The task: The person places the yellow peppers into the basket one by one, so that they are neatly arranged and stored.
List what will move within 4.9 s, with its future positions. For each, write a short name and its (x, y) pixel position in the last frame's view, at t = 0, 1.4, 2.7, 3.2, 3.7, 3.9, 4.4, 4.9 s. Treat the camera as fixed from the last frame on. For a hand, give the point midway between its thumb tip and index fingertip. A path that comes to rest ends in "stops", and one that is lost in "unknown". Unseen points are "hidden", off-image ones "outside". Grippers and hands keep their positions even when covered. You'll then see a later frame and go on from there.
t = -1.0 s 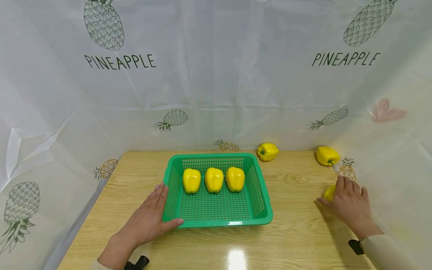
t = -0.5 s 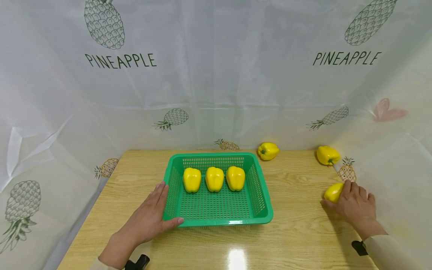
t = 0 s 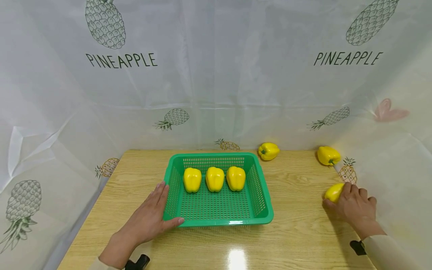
yellow bell pepper: (335, 193) (290, 183) (280, 177) (278, 166) (234, 162) (213, 170) (190, 189) (187, 199)
right hand: (342, 196) (296, 186) (284, 179) (283, 169) (238, 165) (217, 172) (192, 194) (188, 204)

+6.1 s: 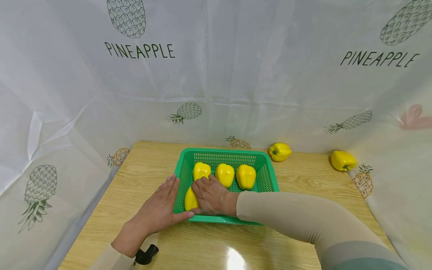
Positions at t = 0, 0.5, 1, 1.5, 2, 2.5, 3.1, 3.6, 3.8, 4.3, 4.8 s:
yellow bell pepper: (279, 152) (279, 152) (279, 152) (279, 152) (279, 152) (279, 152) (278, 152) (277, 151) (277, 152) (283, 159) (286, 167)
right hand: (193, 202) (191, 199) (200, 184) (227, 164) (268, 143) (284, 148) (281, 150) (280, 152) (281, 152) (288, 162) (291, 169)

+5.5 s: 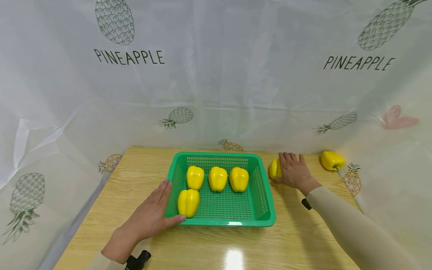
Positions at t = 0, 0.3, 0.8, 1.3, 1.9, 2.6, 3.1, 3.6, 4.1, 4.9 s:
yellow bell pepper: (276, 169) (276, 168) (279, 167) (280, 165) (282, 161) (264, 158) (243, 168) (226, 180) (218, 193) (217, 201)
right hand: (280, 168) (279, 171) (287, 166) (285, 169) (287, 164) (269, 162) (247, 171) (228, 183) (222, 199) (220, 207)

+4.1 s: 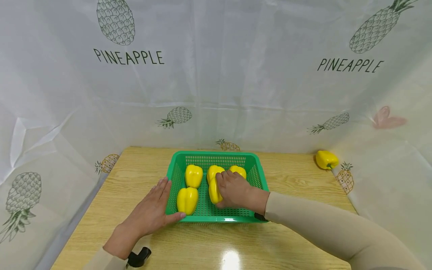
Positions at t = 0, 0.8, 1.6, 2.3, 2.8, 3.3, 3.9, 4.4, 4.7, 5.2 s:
yellow bell pepper: (216, 191) (215, 199) stops
right hand: (220, 197) (219, 205) (216, 206) (216, 204) (218, 204) (218, 202) (223, 190) (233, 180) (245, 169) (286, 154)

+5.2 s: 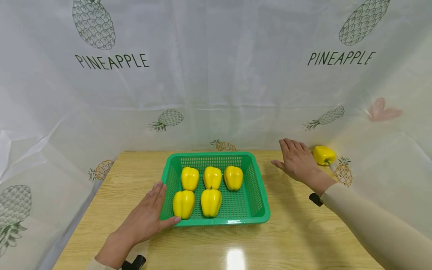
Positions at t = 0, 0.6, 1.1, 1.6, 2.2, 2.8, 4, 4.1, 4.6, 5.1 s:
yellow bell pepper: (324, 155) (318, 152) (320, 153) (320, 153) (319, 152) (318, 153) (307, 164) (305, 165) (295, 174) (289, 189)
right hand: (281, 153) (318, 154) (324, 157) (324, 160) (323, 158) (327, 154) (316, 166) (314, 167) (303, 176) (295, 190)

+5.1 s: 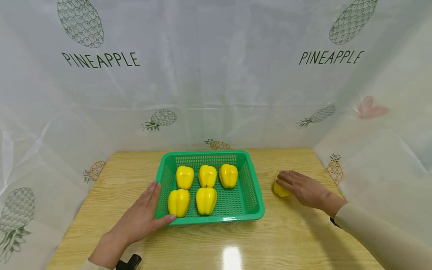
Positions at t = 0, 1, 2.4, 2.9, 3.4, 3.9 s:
yellow bell pepper: (282, 187) (285, 186) (284, 185) (284, 182) (282, 179) (279, 169)
right hand: (288, 188) (287, 186) (288, 188) (288, 185) (287, 182) (283, 172)

